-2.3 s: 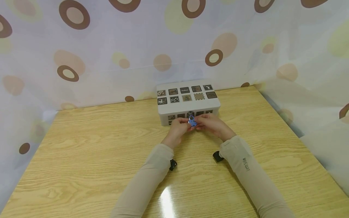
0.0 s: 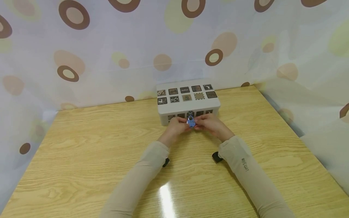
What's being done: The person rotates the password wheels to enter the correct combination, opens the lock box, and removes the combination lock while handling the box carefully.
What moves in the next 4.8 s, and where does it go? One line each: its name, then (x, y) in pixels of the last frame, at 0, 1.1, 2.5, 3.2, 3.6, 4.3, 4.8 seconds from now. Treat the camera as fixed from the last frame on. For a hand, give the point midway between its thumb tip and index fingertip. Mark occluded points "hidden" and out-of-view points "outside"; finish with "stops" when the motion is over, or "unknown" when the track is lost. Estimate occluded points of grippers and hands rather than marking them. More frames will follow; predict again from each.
small blue combination padlock: (191, 122) (190, 122) (189, 120) (191, 122) (195, 124) (214, 126) (223, 125)
left hand: (193, 124) (192, 123) (191, 123) (192, 123) (197, 124) (214, 127) (224, 126)
right hand: (197, 120) (196, 121) (195, 122) (196, 124) (202, 124) (218, 123) (227, 123)

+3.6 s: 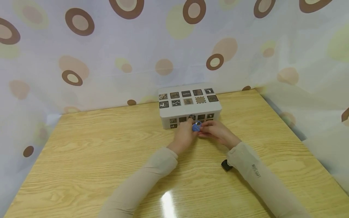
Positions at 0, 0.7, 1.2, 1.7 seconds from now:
small blue combination padlock: (196, 127) (215, 130) (224, 129) (228, 130)
left hand: (199, 128) (216, 131) (225, 130) (227, 129)
right hand: (203, 127) (220, 127) (229, 127) (233, 127)

